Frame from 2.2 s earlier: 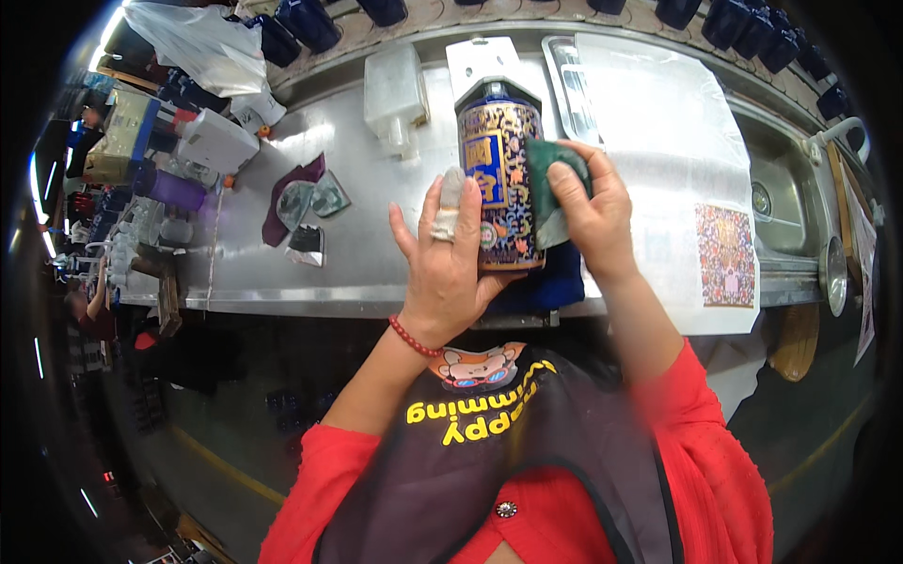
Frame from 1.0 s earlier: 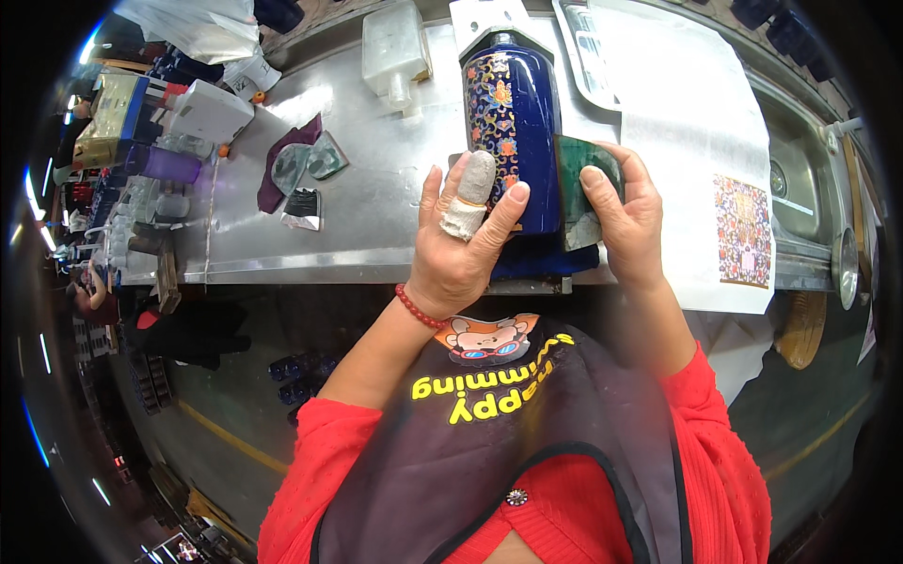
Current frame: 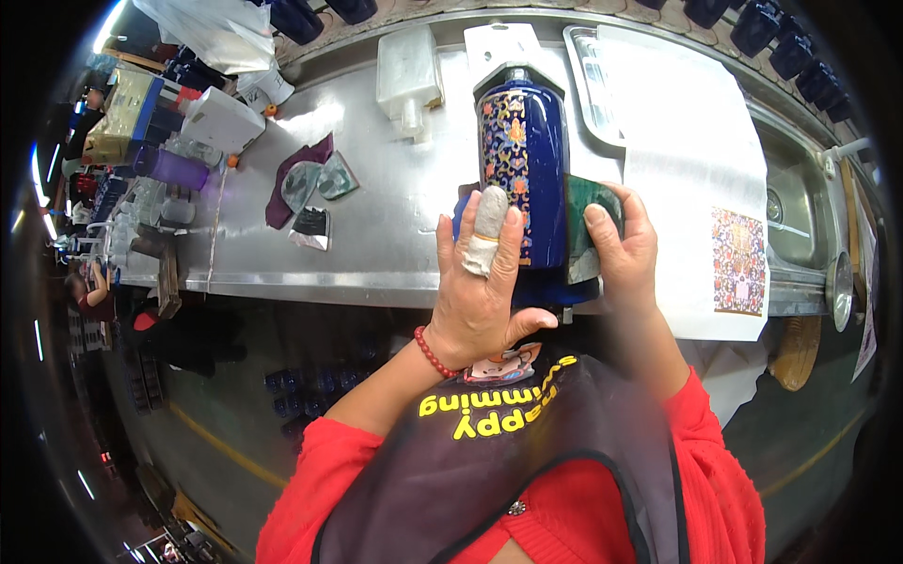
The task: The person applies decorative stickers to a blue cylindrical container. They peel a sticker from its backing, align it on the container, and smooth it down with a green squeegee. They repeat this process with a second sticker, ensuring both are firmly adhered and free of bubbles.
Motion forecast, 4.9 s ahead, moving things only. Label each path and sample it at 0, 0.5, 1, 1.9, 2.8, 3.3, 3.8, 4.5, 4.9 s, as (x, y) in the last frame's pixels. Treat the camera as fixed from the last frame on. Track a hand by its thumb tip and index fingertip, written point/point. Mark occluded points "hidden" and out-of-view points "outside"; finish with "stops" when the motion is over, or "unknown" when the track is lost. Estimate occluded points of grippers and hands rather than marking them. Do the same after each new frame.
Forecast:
green squeegee: (591, 226) (587, 230) (586, 225) (772, 217) (772, 218) hidden hidden hidden hidden
left hand: (559, 333)/(514, 210) (580, 255)/(525, 121) (600, 227)/(576, 123) (611, 342)/(643, 308) (583, 338)/(611, 316) (581, 330)/(606, 308) (588, 325)/(614, 305) (599, 323)/(624, 303) (601, 324)/(627, 303)
right hand: (589, 206)/(589, 190) (585, 214)/(589, 196) (587, 214)/(588, 190) (752, 218)/(759, 216) (751, 222)/(758, 227) (763, 229)/(765, 225) (750, 226)/(747, 208) (745, 225)/(764, 230) (761, 228)/(767, 229)

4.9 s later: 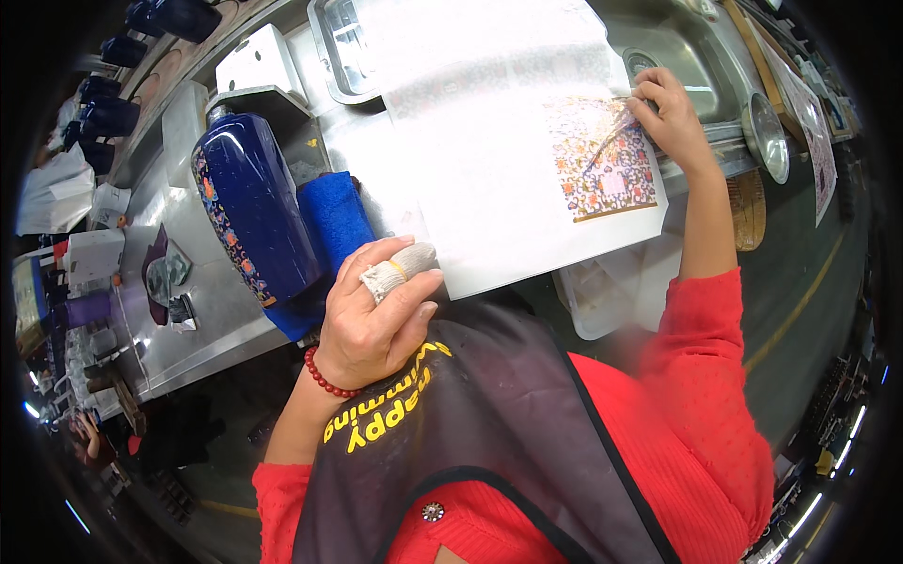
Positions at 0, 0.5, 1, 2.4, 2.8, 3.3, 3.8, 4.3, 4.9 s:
green squeegee: hidden (661, 98) outside hidden outside (525, 53) (367, 179) (342, 196) (401, 146)
floral patterned sticker: (602, 158) (613, 155) outside outside (520, 93) (298, 35) (305, 71) (292, 96) (245, 124)
left hand: (424, 304)/(436, 275) (429, 273)/(442, 234) (320, 303)/(308, 264) (362, 1)/outside (552, 9)/outside outside outside (188, 55)/outside (165, 175)/(147, 144)
right hand: (629, 103)/(639, 100) (634, 92)/(634, 85) outside outside outside outside (313, 152)/(290, 169) (311, 120)/(284, 149) (354, 89)/(357, 111)

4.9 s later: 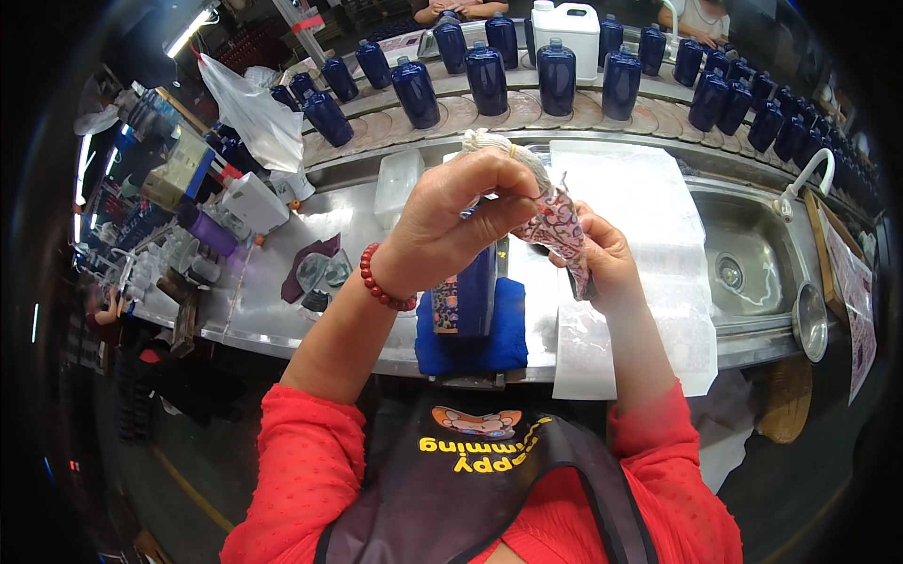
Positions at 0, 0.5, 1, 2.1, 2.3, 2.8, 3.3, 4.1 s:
green squeegee: (580, 276) (612, 274) (621, 262) (519, 252) (528, 253) (524, 263) (634, 278) (541, 253)
floral patterned sticker: (550, 223) (535, 200) (471, 270) (444, 302) (446, 303) (450, 305) (567, 309) (476, 297)
left hand: (530, 218)/(529, 200) (461, 189)/(470, 176) (484, 224)/(493, 212) (453, 266)/(456, 256) (449, 266)/(451, 256) (464, 270)/(468, 258) (474, 356)/(471, 304) (469, 323)/(462, 240)
right hand: (570, 234)/(564, 246) (621, 239)/(612, 242) (597, 281)/(606, 215) (474, 286)/(474, 252) (488, 269)/(488, 259) (485, 296)/(478, 238) (604, 298)/(611, 288) (526, 291)/(520, 279)

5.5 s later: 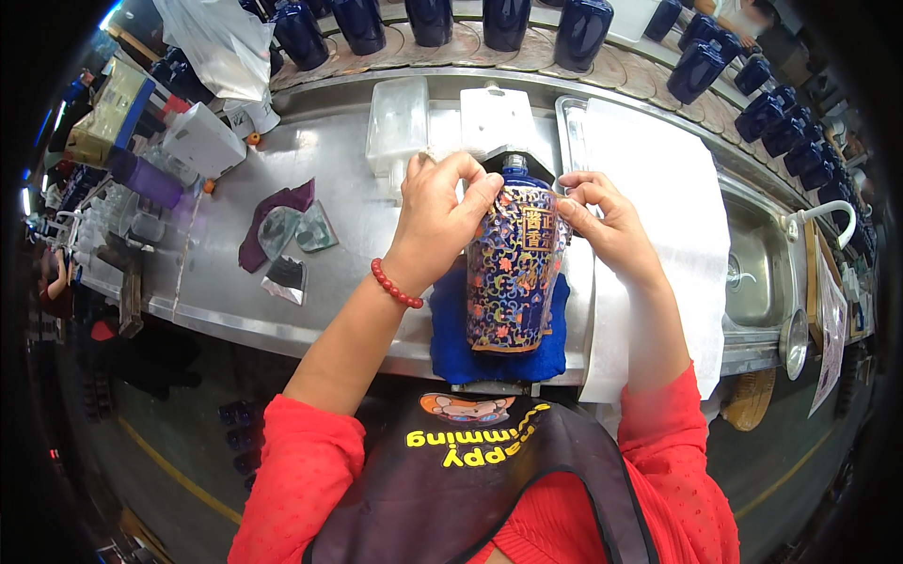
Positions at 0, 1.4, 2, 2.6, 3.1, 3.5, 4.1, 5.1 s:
green squeegee: (588, 214) (571, 242) (577, 258) hidden hidden hidden (567, 276) (554, 269)
floral patterned sticker: (514, 265) (513, 264) (516, 261) (525, 253) (529, 252) (524, 251) (522, 245) (510, 240)
left hand: (495, 186)/(481, 197) (533, 268)/(510, 185) (524, 295)/(482, 202) (538, 339)/(506, 246) unknown
right hand: (559, 206)/(564, 212) (533, 255)/(543, 189) (543, 267)/(558, 194) (536, 275)/(547, 198) (532, 277)/(546, 196) (532, 274)/(546, 193) (531, 295)/(551, 197) (516, 302)/(541, 195)

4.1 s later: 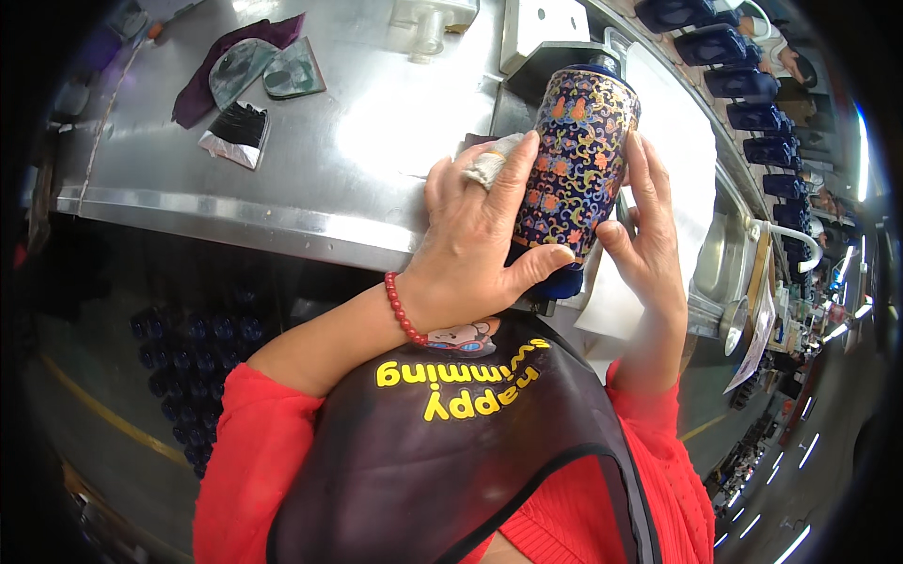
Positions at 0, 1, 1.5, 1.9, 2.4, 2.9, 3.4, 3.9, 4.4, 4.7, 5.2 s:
dark blue decorated bottle: (576, 161) (576, 161) (576, 161) (576, 161) (547, 153) (535, 140) stops
green squeegee: (626, 220) (617, 209) (611, 207) (612, 213) (611, 207) (611, 220) (557, 263) (565, 244) (588, 179) (584, 169) (589, 166)
floral patterned sticker: (583, 166) (572, 156) (565, 155) (565, 163) (558, 160) (537, 144) stops
left hand: (568, 264)/(528, 137) (553, 252)/(517, 131) (540, 241)/(514, 118) (531, 245)/(506, 125) (538, 255)/(595, 167) (501, 236)/(499, 102) unknown
right hand: (591, 226)/(627, 135) (576, 229)/(616, 126) (565, 230)/(608, 124) (564, 236)/(611, 135) (578, 222)/(623, 138) (576, 225)/(602, 162) (501, 299)/(528, 235) (511, 276)/(534, 219) (553, 180)/(587, 117) (542, 179)/(588, 99) (552, 180)/(583, 94)

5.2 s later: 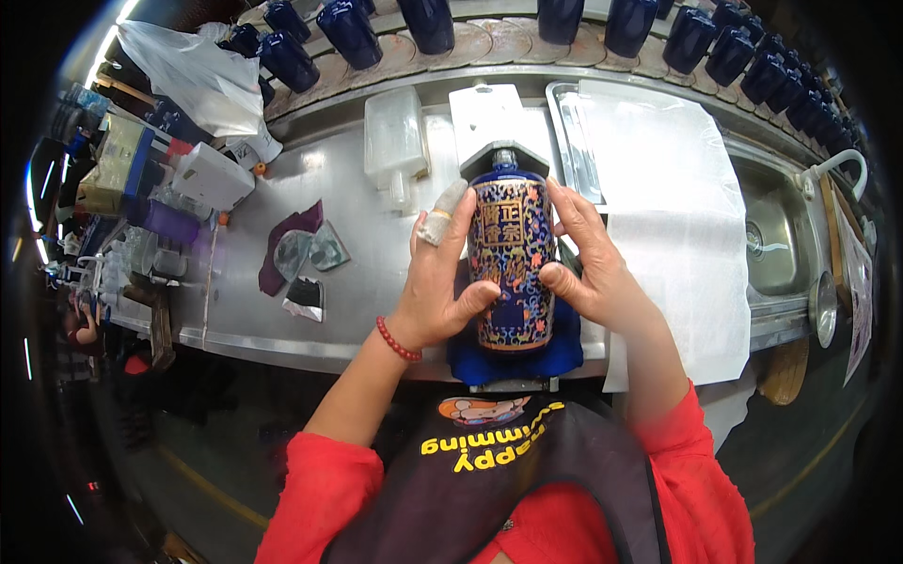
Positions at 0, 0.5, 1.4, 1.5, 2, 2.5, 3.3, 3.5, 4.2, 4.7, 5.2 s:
green squeegee: (567, 254) (576, 280) (585, 300) (591, 304) (574, 320) (575, 321) (583, 342) (582, 338) (591, 331) (590, 297) (590, 282)
left hand: (501, 294)/(466, 193) (501, 294)/(466, 185) (521, 343)/(485, 247) (518, 348)/(468, 248) (496, 331)/(530, 323) (510, 342)/(535, 316) (498, 313)/(480, 237) (497, 313)/(479, 236) (496, 338)/(446, 263) (497, 327)/(461, 228) (514, 351)/(488, 256)
right hand: (531, 284)/(542, 187) (537, 332)/(545, 206) (544, 338)/(573, 229) (546, 333)/(577, 236) (540, 337)/(551, 273) (542, 335)/(553, 272) (550, 371)/(543, 339) (549, 371)/(544, 337) (553, 344)/(569, 279) (554, 311)/(567, 233) (565, 296)/(574, 220)

